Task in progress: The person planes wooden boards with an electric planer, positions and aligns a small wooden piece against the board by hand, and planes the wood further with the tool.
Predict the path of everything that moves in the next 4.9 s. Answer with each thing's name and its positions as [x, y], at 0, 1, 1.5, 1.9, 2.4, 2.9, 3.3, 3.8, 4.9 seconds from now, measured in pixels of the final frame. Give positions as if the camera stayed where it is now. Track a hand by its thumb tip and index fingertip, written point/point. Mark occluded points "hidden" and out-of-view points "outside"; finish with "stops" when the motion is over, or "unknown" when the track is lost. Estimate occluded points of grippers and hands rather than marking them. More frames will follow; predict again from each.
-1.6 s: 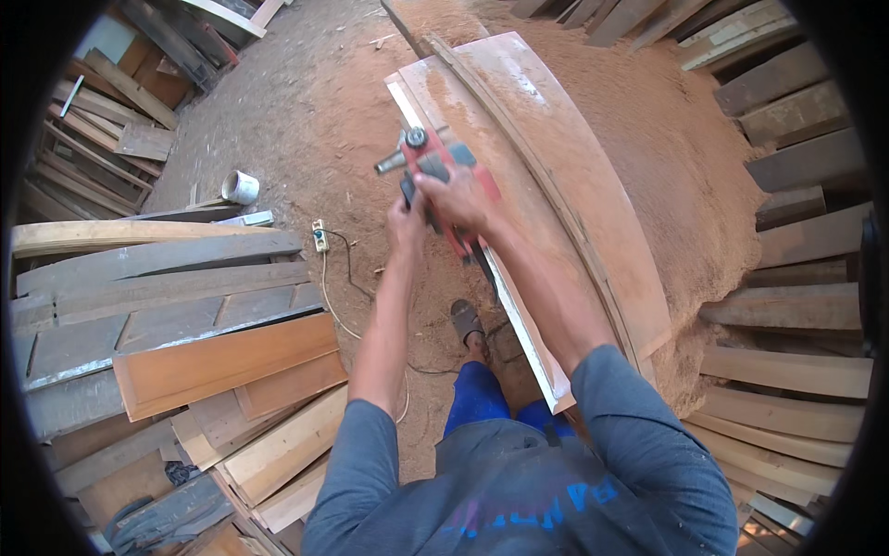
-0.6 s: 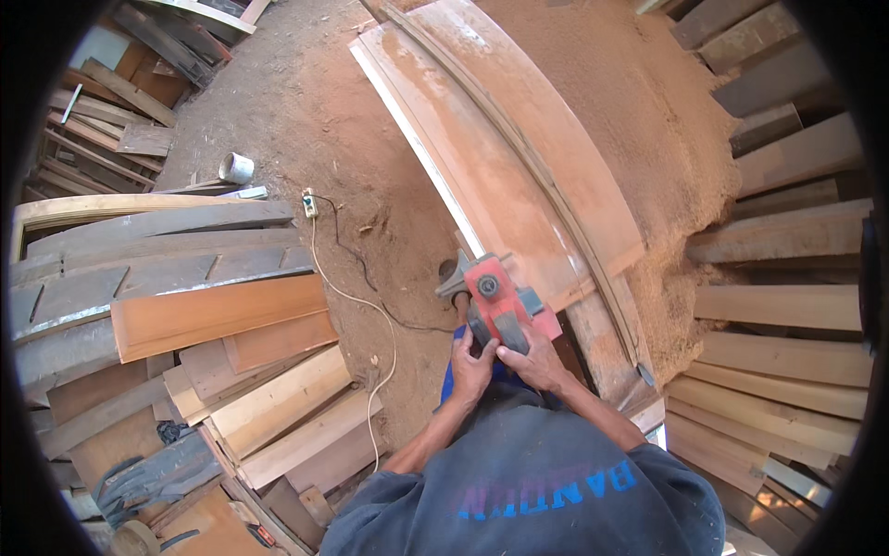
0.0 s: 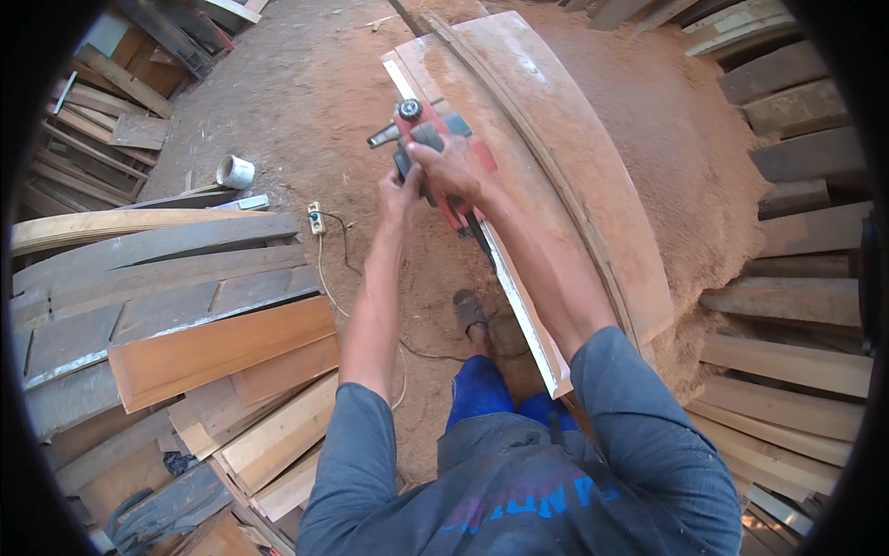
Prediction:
red electric planer: [433, 145] [530, 339] [512, 282] [544, 385] [455, 165] [467, 201] [547, 393] [514, 301] [525, 321]
left hand: [419, 165]/[421, 167] [515, 358]/[510, 344] [501, 297]/[491, 288] [535, 406]/[518, 386] [437, 178]/[445, 183] [447, 216]/[450, 215] [534, 414]/[519, 392] [500, 323]/[494, 310] [511, 348]/[498, 326]
right hand: [410, 150]/[426, 153] [530, 380]/[530, 356] [506, 312]/[513, 291] [544, 431]/[549, 411] [436, 176]/[447, 178] [448, 217]/[457, 214] [543, 437]/[546, 412] [509, 342]/[514, 332] [522, 360]/[523, 336]

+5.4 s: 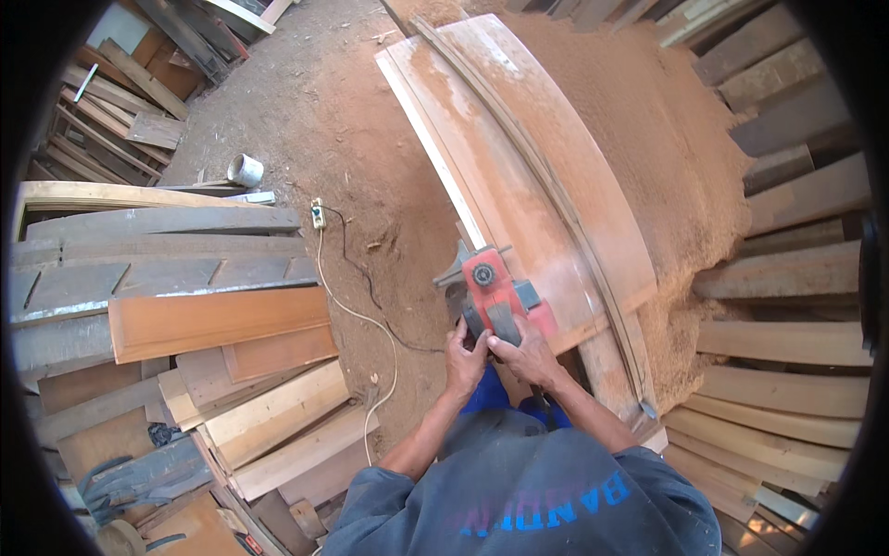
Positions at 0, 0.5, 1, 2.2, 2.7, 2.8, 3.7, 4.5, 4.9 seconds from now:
red electric planer: [497, 303] [395, 96] [465, 221] [500, 297] [435, 169] [419, 135] [455, 203] [402, 107] [379, 60]
left hand: [488, 332]/[476, 314] [386, 115]/[391, 119] [459, 250]/[437, 231] [497, 330]/[476, 311] [435, 204]/[423, 194] [417, 166]/[410, 161] [454, 243]/[430, 221] [400, 136]/[397, 133] [372, 73]/[373, 83]
right hand: [491, 339]/[500, 332] [373, 96]/[387, 106] [454, 247]/[463, 243] [494, 328]/[497, 324] [419, 180]/[433, 184] [401, 140]/[414, 145] [442, 226]/[456, 220] [382, 108]/[400, 116] [358, 59]/[364, 56]

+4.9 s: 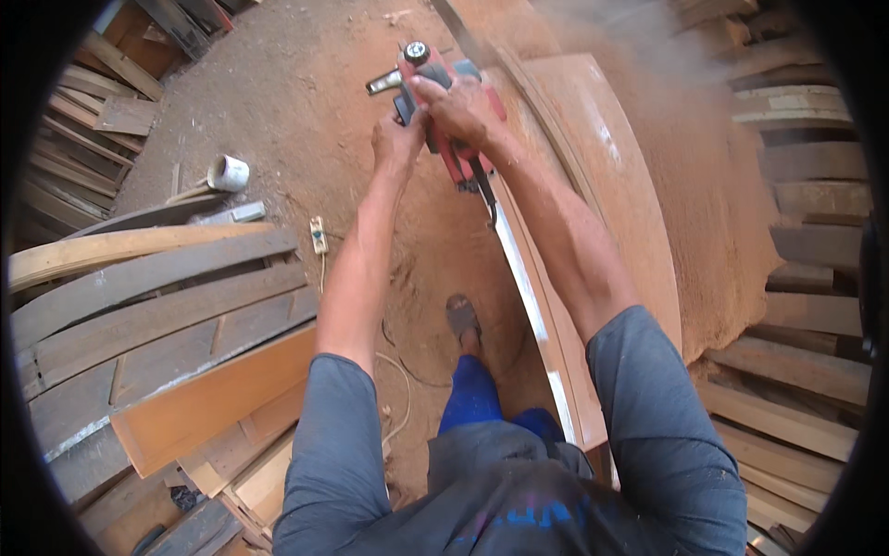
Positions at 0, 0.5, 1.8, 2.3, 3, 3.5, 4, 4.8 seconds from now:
red electric planer: [439, 92] [536, 336] [539, 313] [568, 461] [543, 357] [569, 455] [542, 370] [471, 149]
left hand: [424, 105]/[420, 115] [524, 358]/[505, 338] [515, 328]/[510, 313] [555, 474]/[543, 457] [523, 365]/[517, 351] [553, 470]/[543, 453] [529, 392]/[521, 372] [450, 167]/[448, 173]
right hand: [416, 96]/[422, 86] [535, 379]/[537, 352] [534, 351]/[532, 326] [564, 495]/[568, 471] [540, 395]/[540, 362] [565, 492]/[568, 471] [539, 412]/[543, 396] [452, 159]/[464, 170]

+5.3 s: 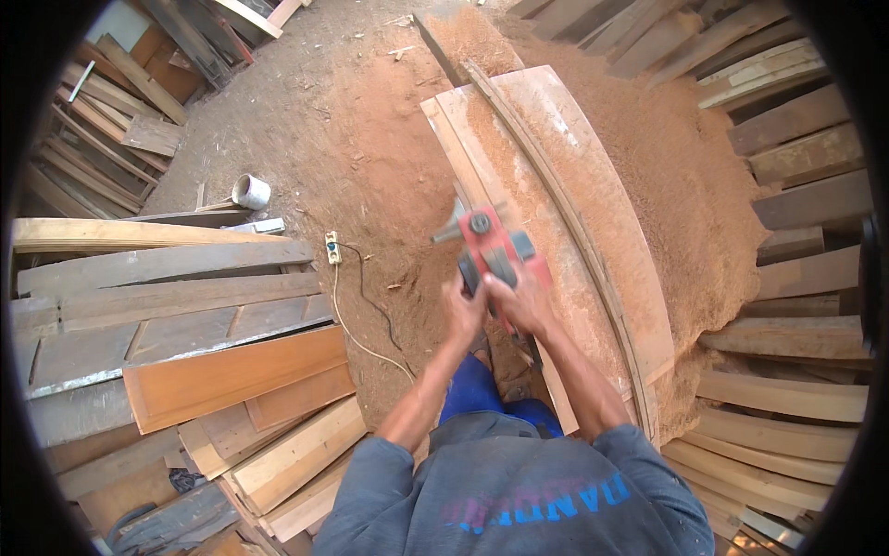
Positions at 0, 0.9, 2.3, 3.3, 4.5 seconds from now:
red electric planer: [493, 254] [406, 103] [513, 381] [490, 425] [498, 441]
left hand: [487, 282]/[473, 267] [388, 114]/[391, 119] [524, 320]/[526, 319] [612, 348]/[638, 337] [624, 351]/[647, 310]
right hand: [486, 278]/[498, 275] [383, 105]/[399, 121] [483, 379]/[495, 379] [490, 419]/[490, 417] [501, 437]/[496, 433]

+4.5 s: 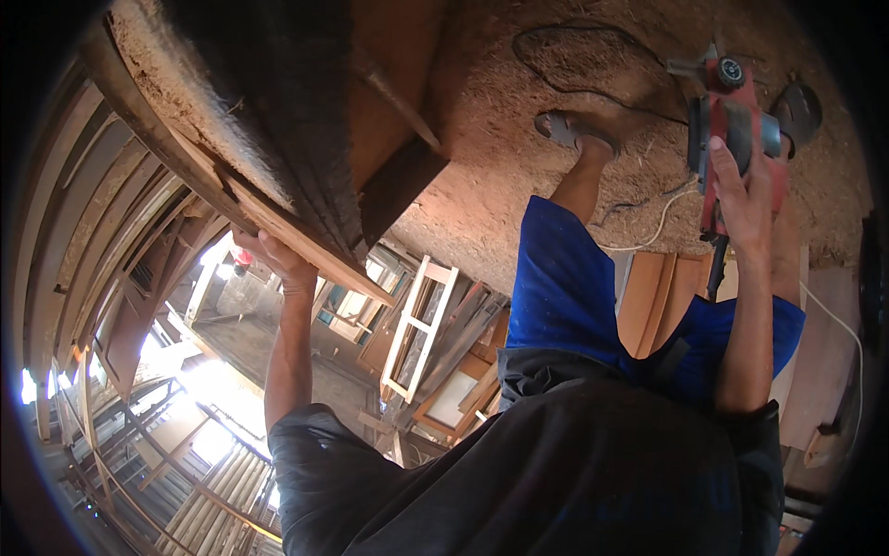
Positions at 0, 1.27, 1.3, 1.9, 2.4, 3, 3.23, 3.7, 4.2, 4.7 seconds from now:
red electric planer: [733, 136] [610, 185] [598, 191] [456, 317] [402, 332] [394, 295] [385, 298] [379, 302] [390, 302] [400, 300]
left hand: [264, 231]/[240, 210] [269, 198]/[239, 192] [267, 206]/[236, 204] [535, 305]/[555, 288] [469, 351]/[487, 302] [429, 299]/[447, 271] [417, 297]/[428, 279] [403, 295]/[411, 280] [433, 303]/[452, 282] [445, 301]/[466, 279]
right hand: [713, 139]/[720, 129] [595, 247]/[617, 162] [586, 254]/[606, 168] [457, 348]/[468, 298] [391, 438]/[419, 368] [386, 367]/[400, 309] [381, 352]/[392, 308] [372, 338]/[384, 313] [383, 376]/[400, 323] [390, 392]/[405, 328]

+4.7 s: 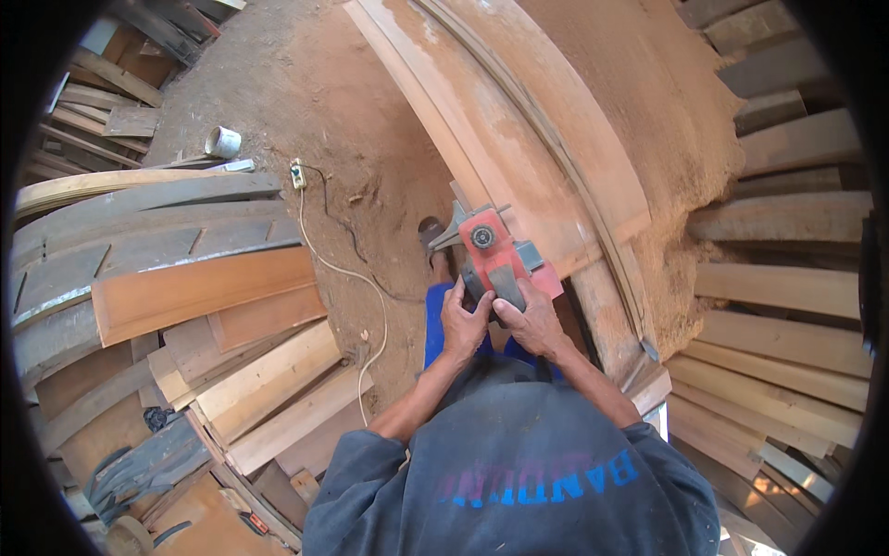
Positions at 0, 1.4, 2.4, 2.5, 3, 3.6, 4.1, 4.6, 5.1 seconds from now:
red electric planer: [499, 267] [367, 37] [409, 95] [410, 101] [355, 15] [411, 98] [372, 42] [338, 118] [375, 184]
left hand: [492, 292]/[473, 273] [362, 55]/[361, 60] [406, 129]/[386, 119] [406, 132]/[387, 124] [345, 30]/[346, 35] [404, 127]/[386, 120] [364, 56]/[362, 62] [305, 40]/[297, 52] [439, 84]/[439, 98]
right hand: [494, 302]/[508, 298] [345, 34]/[367, 49] [394, 101]/[409, 107] [395, 111]/[412, 123] [332, 16]/[345, 18] [399, 108]/[411, 115] [351, 54]/[371, 50] [325, 134]/[340, 134] [371, 203]/[378, 197]

